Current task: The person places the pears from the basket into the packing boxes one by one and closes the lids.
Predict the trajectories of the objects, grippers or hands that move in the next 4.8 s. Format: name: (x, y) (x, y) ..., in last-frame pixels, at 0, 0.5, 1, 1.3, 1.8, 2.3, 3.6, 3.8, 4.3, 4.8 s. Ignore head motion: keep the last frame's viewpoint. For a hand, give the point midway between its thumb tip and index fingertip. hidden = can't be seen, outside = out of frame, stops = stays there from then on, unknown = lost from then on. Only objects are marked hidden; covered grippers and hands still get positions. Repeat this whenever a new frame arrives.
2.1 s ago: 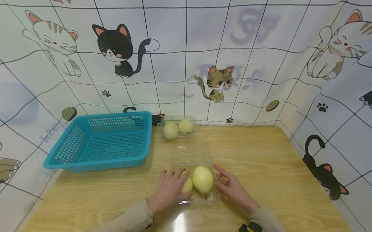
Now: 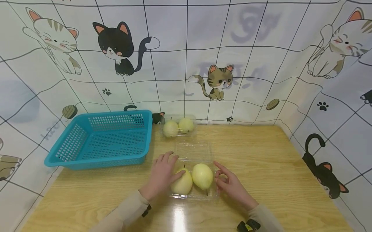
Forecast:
left hand: (184, 165) (176, 158) (176, 156) (175, 155) stops
right hand: (217, 172) (217, 172) (217, 172) (217, 172) (217, 171) (218, 165) (215, 149) stops

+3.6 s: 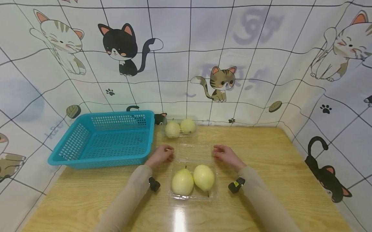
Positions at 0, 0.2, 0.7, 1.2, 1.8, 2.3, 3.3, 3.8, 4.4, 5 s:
left hand: (175, 151) (176, 151) (176, 153) (176, 153) (176, 150) (177, 145) (177, 143) (176, 145) (174, 149) (173, 155)
right hand: (217, 150) (216, 150) (215, 151) (216, 152) (216, 148) (217, 142) (217, 143) (218, 145) (220, 151) (222, 156)

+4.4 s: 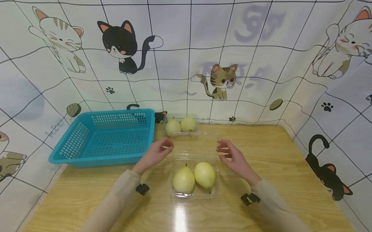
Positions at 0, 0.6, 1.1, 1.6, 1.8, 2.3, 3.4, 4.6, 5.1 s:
yellow pear: (184, 180) (184, 180) (184, 180) (184, 180) (184, 180) (184, 180) (184, 177) (186, 167) (188, 163)
clear plastic clamshell box: (195, 168) (195, 170) (195, 173) (195, 176) (196, 176) (196, 177) (195, 177) (197, 167) (197, 163)
yellow pear: (205, 175) (205, 175) (205, 175) (205, 175) (205, 175) (205, 175) (205, 172) (206, 163) (206, 159)
left hand: (175, 147) (174, 153) (173, 158) (172, 163) (172, 166) (173, 171) (174, 178) (178, 165) (179, 162)
right hand: (220, 149) (223, 155) (224, 162) (225, 170) (225, 173) (225, 178) (221, 182) (221, 168) (222, 163)

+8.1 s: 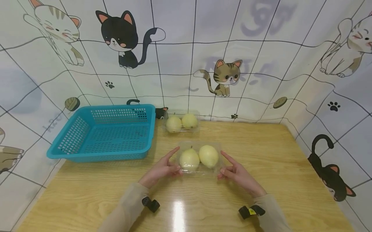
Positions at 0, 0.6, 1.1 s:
yellow pear: (189, 160) (191, 153) (182, 150)
clear plastic clamshell box: (199, 158) (202, 153) (191, 149)
yellow pear: (209, 156) (210, 151) (201, 147)
left hand: (182, 157) (183, 153) (173, 150)
right hand: (224, 161) (225, 157) (214, 152)

